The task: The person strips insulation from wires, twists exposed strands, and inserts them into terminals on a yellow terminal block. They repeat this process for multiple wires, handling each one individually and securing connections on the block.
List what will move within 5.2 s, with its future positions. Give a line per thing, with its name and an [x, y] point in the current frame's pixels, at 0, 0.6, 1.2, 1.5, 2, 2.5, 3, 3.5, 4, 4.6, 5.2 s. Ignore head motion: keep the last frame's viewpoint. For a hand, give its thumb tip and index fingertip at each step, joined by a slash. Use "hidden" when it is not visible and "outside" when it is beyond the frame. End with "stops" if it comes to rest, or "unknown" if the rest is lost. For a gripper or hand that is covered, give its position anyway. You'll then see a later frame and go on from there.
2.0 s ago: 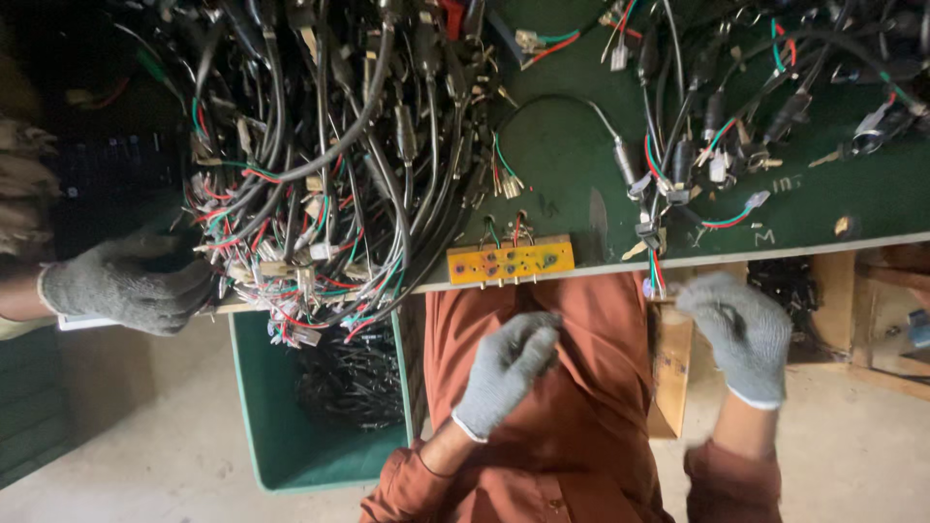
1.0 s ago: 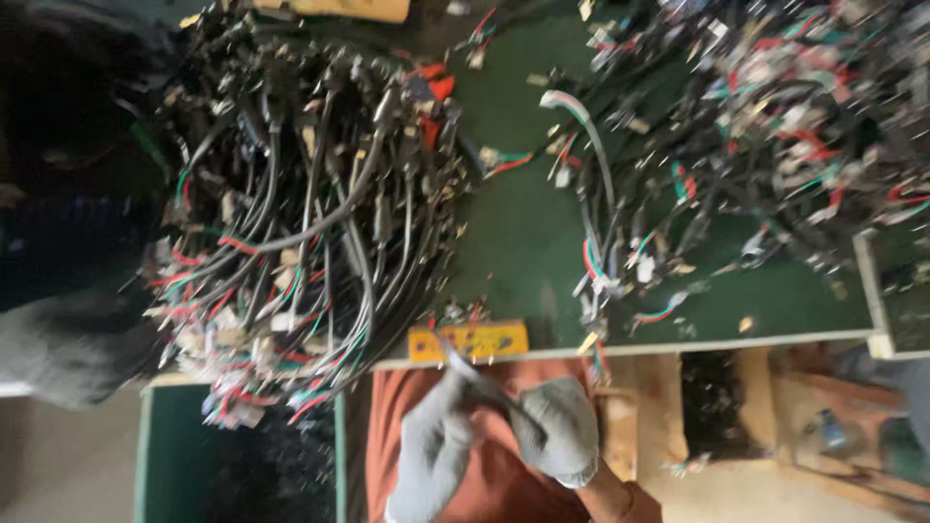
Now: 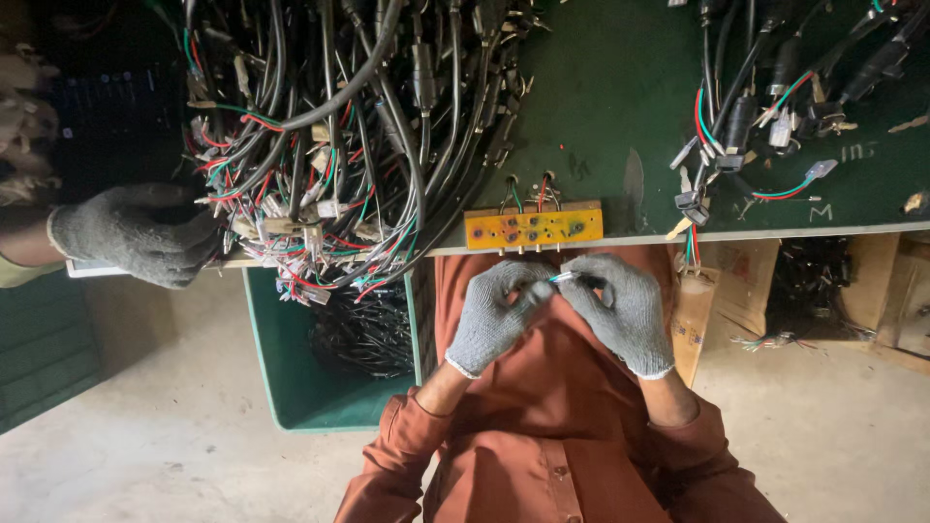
black ignition switch cable with keys: [558, 288] [553, 275] [554, 283] [553, 288] [541, 283] [539, 284] [534, 285] [524, 283] [521, 283] [540, 285] [578, 307]
left hand: [552, 291]/[549, 274] [536, 283]/[536, 275] [542, 270]/[535, 274] [538, 262]/[533, 272] [521, 270]/[513, 273] [526, 272]/[519, 272] [525, 270]/[516, 279] [510, 269]/[503, 279] [509, 266]/[500, 275] [521, 269]/[515, 268] [523, 250]/[516, 252]
right hand: [570, 285]/[574, 268] [584, 275]/[575, 271] [563, 260]/[562, 274] [560, 264]/[561, 270] [560, 256]/[549, 267] [544, 275]/[544, 268] [542, 272]/[541, 268] [529, 273]/[528, 270] [529, 269]/[526, 270] [520, 277]/[521, 266] [608, 321]/[604, 313]

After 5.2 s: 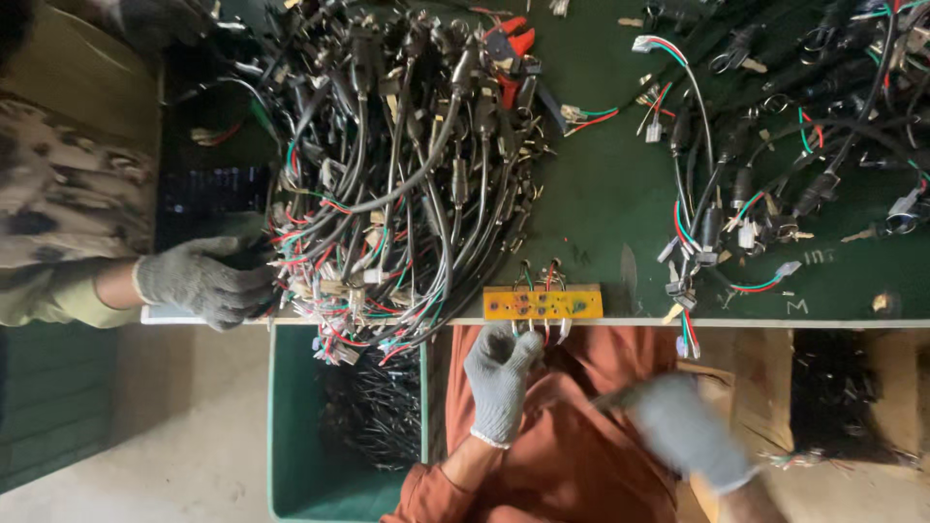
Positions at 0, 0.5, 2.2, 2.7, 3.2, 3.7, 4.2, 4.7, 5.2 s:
black ignition switch cable with keys: [589, 398] [543, 378] [537, 372] [554, 389] [548, 384] [567, 381] [423, 173] [407, 169] [407, 169]
black ignition switch cable with keys: [700, 203] [700, 203] [700, 203] [700, 203] [700, 203] [700, 203] [700, 203] [762, 157] [579, 348]
left hand: [535, 334]/[528, 336] [541, 390]/[547, 372] [555, 384]/[563, 376] [556, 397]/[563, 382] [549, 388]/[550, 380] [556, 403]/[567, 353] [410, 229]/[391, 184] [495, 353]/[499, 322] [566, 373]/[577, 360]
right hand: [619, 415]/[615, 407] [559, 412]/[559, 392] [654, 383]/[657, 386] [577, 400]/[583, 388] [582, 395]/[587, 380] [594, 388]/[596, 396] [716, 229]/[702, 209] [793, 156]/[793, 143] [566, 359]/[566, 331]

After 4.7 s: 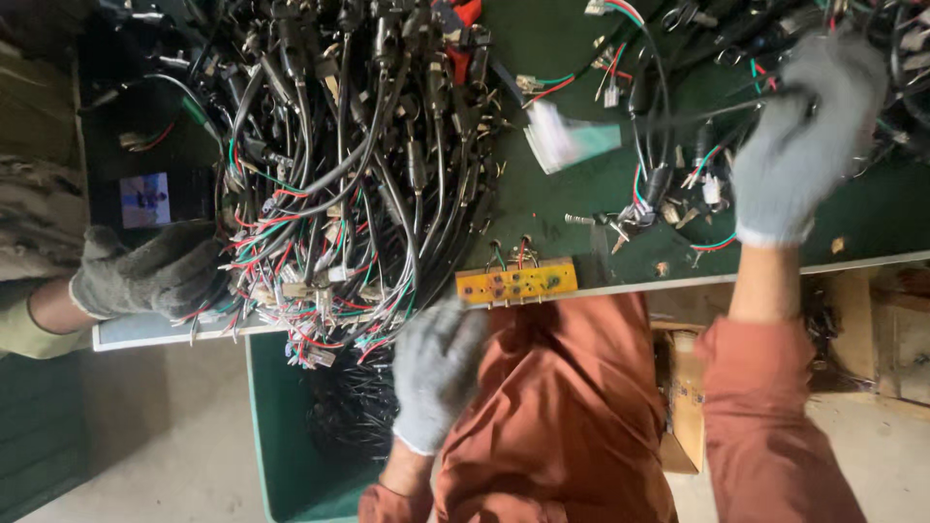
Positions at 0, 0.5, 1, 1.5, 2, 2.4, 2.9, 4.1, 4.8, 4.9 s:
black ignition switch cable with keys: [719, 112] [559, 323] [544, 328] [541, 328] [535, 330] [532, 332] [523, 333] [587, 326] [517, 350] [489, 339]
left hand: [476, 336]/[477, 305] [548, 347]/[558, 333] [534, 329]/[532, 334] [529, 316]/[524, 335] [522, 324]/[519, 323] [523, 319]/[510, 321] [499, 325]/[506, 328] [520, 328]/[512, 325] [513, 376]/[511, 370] [510, 371]/[510, 361]
right hand: [748, 109]/[747, 95] [548, 332]/[545, 305] [565, 328]/[558, 326] [551, 315]/[550, 324] [548, 315]/[546, 330] [533, 338]/[529, 324] [521, 335]/[520, 327] [648, 345]/[642, 327] [581, 389]/[575, 384] [598, 364]/[588, 356]

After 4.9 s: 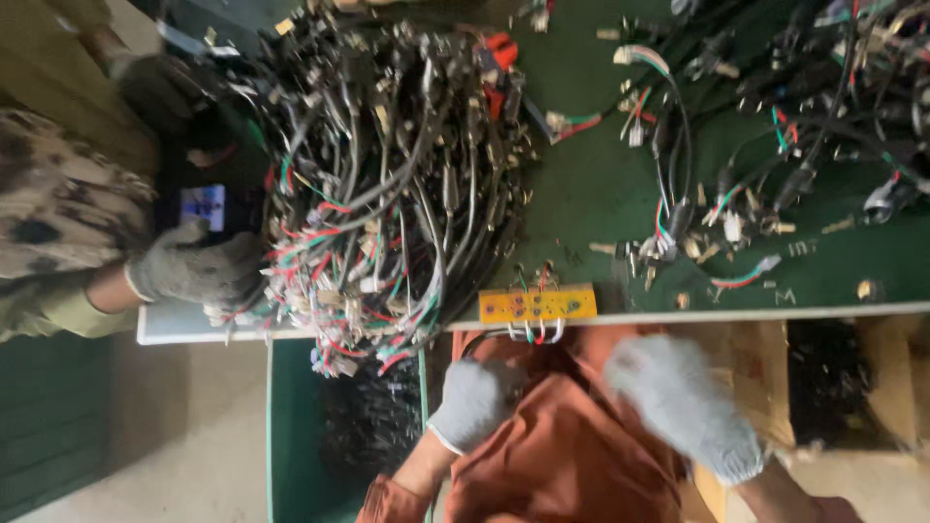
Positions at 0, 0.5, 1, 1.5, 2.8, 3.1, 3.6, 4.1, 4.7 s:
black ignition switch cable with keys: [506, 363] [541, 377] [558, 401] [556, 467] hidden hidden hidden hidden hidden
black ignition switch cable with keys: [687, 128] [687, 128] [687, 128] [687, 128] [524, 372] [572, 360] [561, 354] [556, 361] [551, 356]
left hand: [525, 399]/[525, 389] [548, 385]/[554, 371] [562, 407]/[566, 351] [581, 461]/[597, 403] [543, 385]/[536, 353] [569, 369]/[568, 355] [550, 366]/[548, 358] [547, 350]/[540, 362] [530, 348]/[524, 361]
right hand: [614, 398]/[604, 389] [589, 390]/[581, 375] [598, 392]/[596, 386] [704, 405]/[691, 401] [554, 383]/[555, 369] [576, 372]/[571, 351] [581, 363]/[580, 351] [562, 358]/[559, 354] [564, 343]/[561, 351]

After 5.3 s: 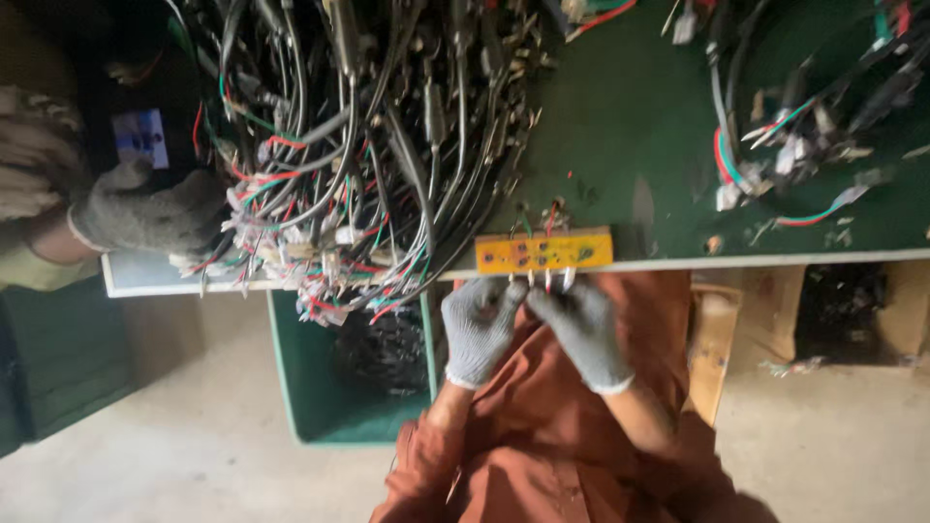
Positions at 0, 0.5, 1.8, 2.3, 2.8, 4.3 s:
black ignition switch cable with keys: [532, 302] [551, 304] [536, 316] [548, 315] [546, 323] [537, 324]
left hand: [522, 286]/[507, 296] [538, 295]/[524, 298] [548, 322]/[546, 322] [555, 322]/[568, 311] [553, 325]/[564, 315] [550, 335]/[560, 323]
right hand: [540, 298]/[539, 291] [543, 297]/[541, 284] [567, 349]/[570, 338] [616, 307]/[628, 293] [592, 322]/[592, 313] [552, 350]/[547, 302]

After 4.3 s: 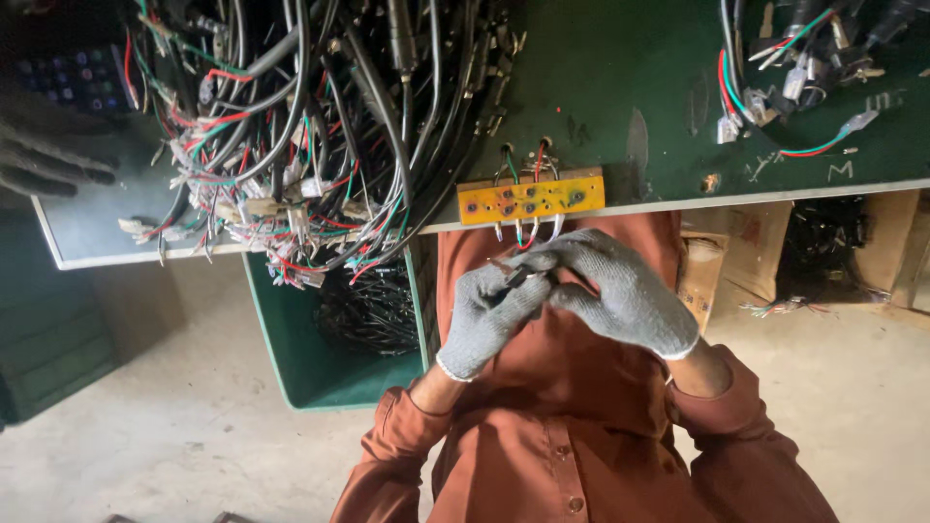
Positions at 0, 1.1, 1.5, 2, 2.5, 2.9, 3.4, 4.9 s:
black ignition switch cable with keys: [526, 276] [534, 268] [537, 257] [548, 266] [540, 269] [541, 271] [530, 282] [536, 304]
left hand: [539, 287]/[549, 275] [545, 283]/[540, 280] [542, 279]/[538, 267] [537, 280]/[540, 274] [538, 286]/[540, 282] [535, 286]/[538, 288] [533, 304]/[534, 309] [531, 325]/[522, 347]
right hand: [542, 302]/[536, 253] [567, 280]/[559, 268] [564, 255]/[560, 247] [584, 267]/[577, 252] [569, 270]/[564, 257] [560, 269]/[559, 254] [551, 289]/[551, 285] [565, 333]/[574, 351]

